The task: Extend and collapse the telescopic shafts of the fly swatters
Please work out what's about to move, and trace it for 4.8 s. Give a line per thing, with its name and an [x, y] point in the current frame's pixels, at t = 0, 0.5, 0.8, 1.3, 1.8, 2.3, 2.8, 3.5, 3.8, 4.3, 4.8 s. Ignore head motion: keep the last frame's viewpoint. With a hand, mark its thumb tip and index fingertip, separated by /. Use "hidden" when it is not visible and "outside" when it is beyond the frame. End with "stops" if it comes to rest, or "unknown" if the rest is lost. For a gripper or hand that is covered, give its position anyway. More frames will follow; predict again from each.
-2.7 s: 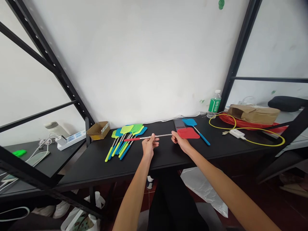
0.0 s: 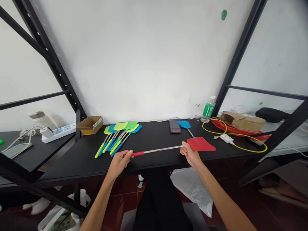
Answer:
red telescopic fly swatter: [170, 148] [167, 143] stops
left hand: [133, 151]/[128, 162] [127, 150]/[128, 149] [125, 150]/[124, 146] [120, 147]/[120, 155] [124, 148]/[123, 144] [120, 146]/[124, 150] [123, 148]/[123, 147] [123, 148]/[123, 145] [122, 148]/[124, 149] [124, 150]/[123, 147] [124, 149]/[123, 147]
right hand: [182, 141]/[188, 152] [186, 139]/[182, 143] [188, 137]/[183, 139] [186, 138]/[183, 139] [189, 138]/[185, 138] [189, 138]/[185, 138] [190, 138]/[186, 138] stops

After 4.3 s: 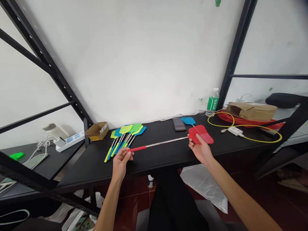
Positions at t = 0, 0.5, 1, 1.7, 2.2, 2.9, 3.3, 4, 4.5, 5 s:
red telescopic fly swatter: [170, 141] [171, 142] [170, 142] [160, 164] [168, 141] [169, 140] [170, 141] stops
left hand: [131, 152]/[130, 149] [131, 152]/[130, 150] [128, 150]/[131, 154] [127, 149]/[131, 156] [127, 148]/[131, 155] [128, 148]/[133, 154] [131, 148]/[135, 154] [133, 148]/[136, 157] [130, 149]/[132, 161] [131, 149]/[130, 161]

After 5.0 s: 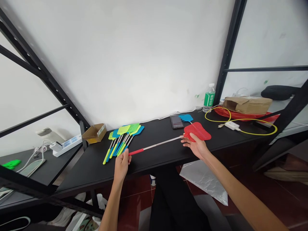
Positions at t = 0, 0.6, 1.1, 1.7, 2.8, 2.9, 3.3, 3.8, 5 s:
left hand: [128, 150]/[128, 162] [134, 152]/[135, 155] [140, 157]/[137, 156] [132, 154]/[131, 152] [132, 152]/[133, 153] [132, 152]/[133, 150] [130, 152]/[132, 160] [130, 152]/[131, 163] [135, 153]/[137, 161]
right hand: [189, 133]/[185, 135] [192, 132]/[187, 133] [192, 131]/[188, 131] [185, 133]/[190, 143] [186, 133]/[194, 144] [186, 132]/[194, 144] [185, 133]/[193, 144] [189, 131]/[188, 139] [195, 129]/[188, 134]

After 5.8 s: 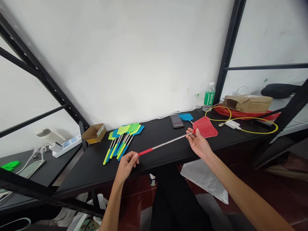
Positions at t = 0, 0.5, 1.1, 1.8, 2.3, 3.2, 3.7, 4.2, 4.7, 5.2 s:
left hand: [138, 154]/[138, 160] [138, 155]/[139, 160] [136, 155]/[135, 153] [130, 152]/[132, 154] [128, 150]/[127, 162] [128, 151]/[130, 162] [131, 152]/[132, 149] [130, 152]/[132, 151] [127, 151]/[124, 164] [130, 152]/[131, 150]
right hand: [195, 129]/[191, 128] [193, 129]/[193, 129] [192, 128]/[186, 133] [184, 134]/[192, 143] [183, 134]/[190, 143] [183, 134]/[191, 143] [185, 133]/[192, 144] stops

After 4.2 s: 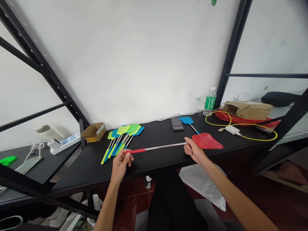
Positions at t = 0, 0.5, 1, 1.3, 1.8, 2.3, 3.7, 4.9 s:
left hand: [130, 153]/[131, 152] [126, 151]/[123, 164] [129, 152]/[130, 150] [127, 151]/[128, 159] [128, 152]/[129, 151] [128, 153]/[129, 150] [126, 151]/[128, 153] [126, 151]/[128, 156]

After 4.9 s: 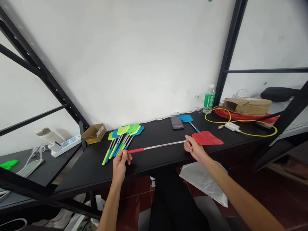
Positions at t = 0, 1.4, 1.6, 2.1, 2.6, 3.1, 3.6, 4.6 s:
red telescopic fly swatter: [172, 143] [173, 143] [173, 144] [172, 149] stops
left hand: [126, 151]/[129, 156] [136, 153]/[135, 148] [139, 155]/[139, 152] [144, 158]/[143, 158] stops
right hand: [185, 136]/[192, 147] [184, 136]/[190, 148] [184, 136]/[190, 148] [179, 141]/[184, 154] stops

